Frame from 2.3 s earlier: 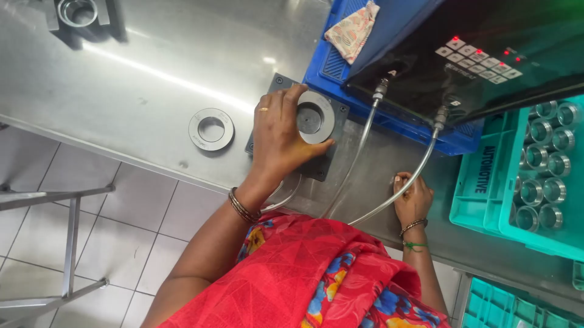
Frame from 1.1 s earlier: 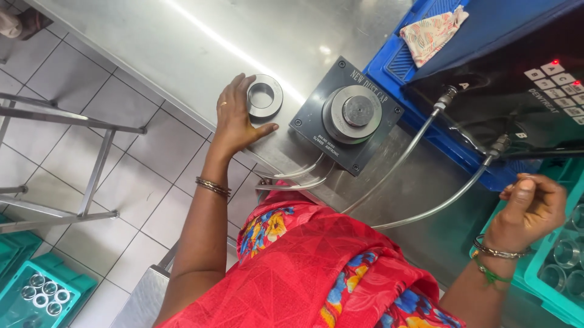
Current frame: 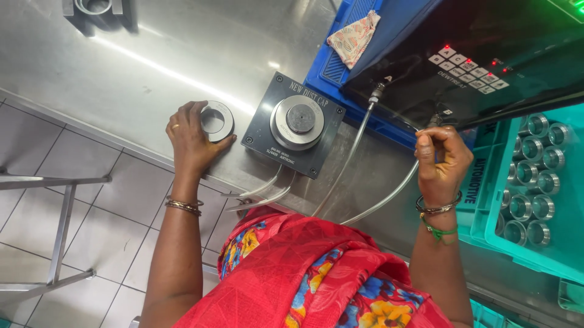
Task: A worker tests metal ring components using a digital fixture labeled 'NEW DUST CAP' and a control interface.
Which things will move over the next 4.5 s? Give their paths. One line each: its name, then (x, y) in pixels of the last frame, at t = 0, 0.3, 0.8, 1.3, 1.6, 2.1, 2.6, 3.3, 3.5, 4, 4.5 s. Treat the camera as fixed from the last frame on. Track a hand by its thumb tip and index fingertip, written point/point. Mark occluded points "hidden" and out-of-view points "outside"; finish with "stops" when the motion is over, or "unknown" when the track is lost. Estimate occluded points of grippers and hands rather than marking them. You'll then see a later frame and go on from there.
thick steel master ring gauge: (299, 119) (299, 119) (299, 119) (299, 119) (299, 119) (299, 119) (299, 119) (312, 117) (289, 72) (238, 75) (235, 66)
left hand: (234, 140)/(205, 102) (234, 139)/(202, 104) (230, 137)/(199, 106) (227, 138)/(197, 108) (228, 139)/(198, 109) (230, 139)/(200, 109) (230, 141)/(197, 107) (321, 141)/(304, 89) (308, 99)/(264, 42) (251, 89)/(226, 63) (230, 109)/(213, 101)
right hand: (420, 134)/(421, 134) (416, 127)/(416, 127) (402, 124)/(422, 101) (394, 125)/(419, 91) (386, 125)/(416, 88) (384, 124)/(410, 91) (390, 131)/(417, 97) (399, 135)/(429, 103) (399, 132)/(431, 101) (412, 140)/(444, 109) (407, 137)/(439, 107)

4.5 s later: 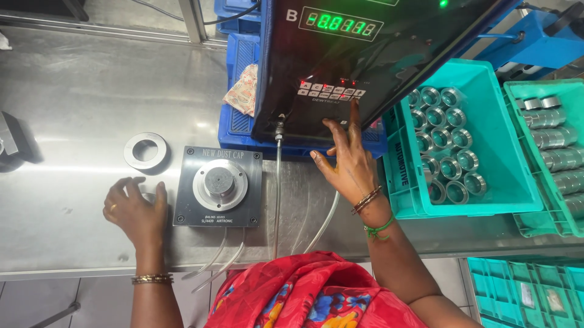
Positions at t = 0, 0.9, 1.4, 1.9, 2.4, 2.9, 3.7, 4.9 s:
left hand: (161, 187)/(142, 185) (165, 191)/(151, 192) (165, 192)/(152, 194) (166, 193)/(151, 193) (176, 201)/(140, 192) (174, 203)/(138, 194) (103, 211)/(118, 194) (83, 221)/(102, 188)
right hand: (313, 155)/(324, 122) (312, 155)/(322, 123) (317, 149)/(330, 117) (317, 150)/(326, 121) (354, 155)/(365, 136) (323, 153)/(331, 126) (333, 152)/(343, 129) (342, 151)/(356, 125)

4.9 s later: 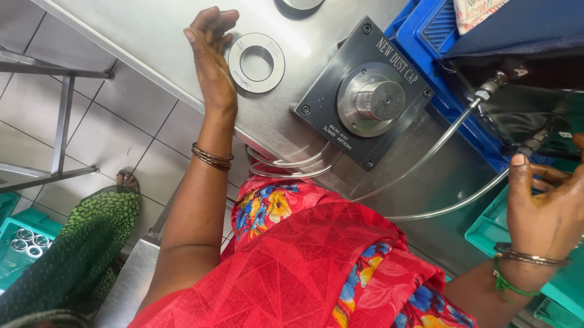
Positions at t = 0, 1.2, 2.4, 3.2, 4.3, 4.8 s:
thick steel master ring gauge: (256, 63) (256, 63) (256, 63) (263, 80) (271, 81) (390, 95)
left hand: (190, 41)/(220, 12) (173, 38)/(211, 12) (180, 43)/(210, 30) (280, 103)/(260, 56) (296, 96)/(260, 51) (399, 129)/(400, 50)
right hand: (515, 162)/(571, 148) (525, 162)/(582, 153) (508, 151)/(560, 129) (511, 160)/(564, 138) (517, 172)/(568, 152) (520, 172)/(569, 153)

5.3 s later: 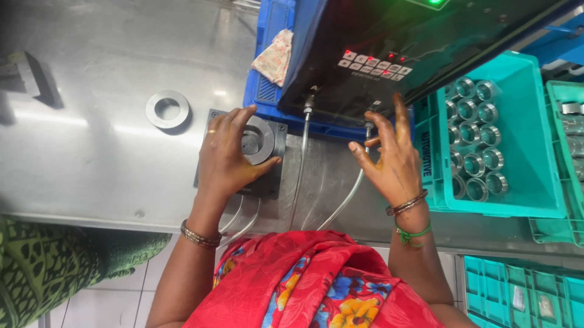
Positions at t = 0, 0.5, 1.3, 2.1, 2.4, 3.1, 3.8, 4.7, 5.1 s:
thick steel master ring gauge: (252, 141) (243, 143) (244, 146) (239, 149) stops
left hand: (275, 159)/(251, 105) (268, 162)/(239, 105) (267, 165)/(240, 115) (216, 133)/(215, 115) (211, 135)/(216, 116) (209, 136)/(215, 119) stops
right hand: (351, 145)/(367, 117) (352, 144)/(367, 117) (351, 143)/(366, 116) (346, 144)/(360, 118) (346, 144)/(360, 117) (342, 144)/(354, 114) (333, 141)/(347, 108) (330, 135)/(344, 101) (330, 134)/(344, 99)

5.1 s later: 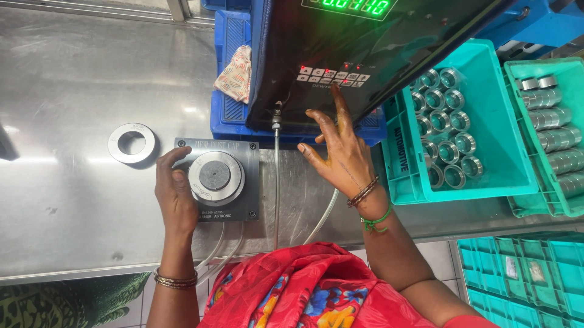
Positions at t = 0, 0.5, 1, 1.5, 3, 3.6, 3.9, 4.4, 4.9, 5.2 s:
thick steel master ring gauge: (131, 144) (131, 144) (131, 144) (131, 144) (131, 144) (132, 149) (131, 147) (182, 95) (197, 73) (197, 73)
thick steel master ring gauge: (214, 176) (214, 176) (214, 176) (214, 176) (128, 132) (122, 140) (122, 138) (178, 85) (197, 60) (197, 60)
thin shiny metal dust cap ring: hidden hidden hidden hidden (464, 152) (255, 178) (219, 178) (228, 178) (228, 178) (231, 172)
left hand: (177, 170)/(186, 150) (177, 170)/(187, 150) (178, 170)/(188, 150) (177, 170)/(187, 150) (164, 140)/(115, 125) (157, 152)/(105, 132) (161, 156)/(107, 131) (201, 114)/(167, 76) (237, 147)/(215, 118) (238, 189)/(233, 157)
right hand: (300, 148)/(309, 113) (300, 147)/(310, 112) (299, 145)/(309, 112) (301, 144)/(310, 111) (475, 145)/(479, 136) (228, 193)/(228, 169) (193, 195)/(189, 174) (370, 130)/(376, 128) (425, 171)/(427, 171) (421, 164)/(421, 166)

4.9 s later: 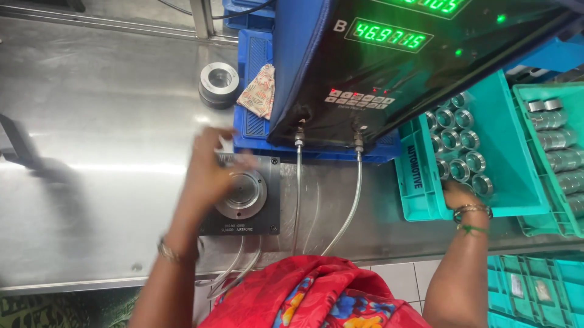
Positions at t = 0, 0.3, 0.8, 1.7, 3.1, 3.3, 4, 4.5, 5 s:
thin shiny metal dust cap ring: (242, 189) (245, 184) (238, 182) (234, 180) (353, 222) stops
thin shiny metal dust cap ring: hidden hidden (443, 154) (370, 194) (370, 201) stops
left hand: (255, 160)/(234, 132) (255, 201)/(252, 170) (257, 204)/(243, 159) (255, 200)/(236, 165) (374, 215)/(376, 196) (357, 102)/(318, 107) (350, 90)/(312, 91) stops
right hand: (433, 186)/(435, 186) (429, 179)/(428, 181) (477, 147)/(452, 137) (356, 195)/(372, 194) (371, 208)/(370, 189) (362, 205)/(367, 193) stops

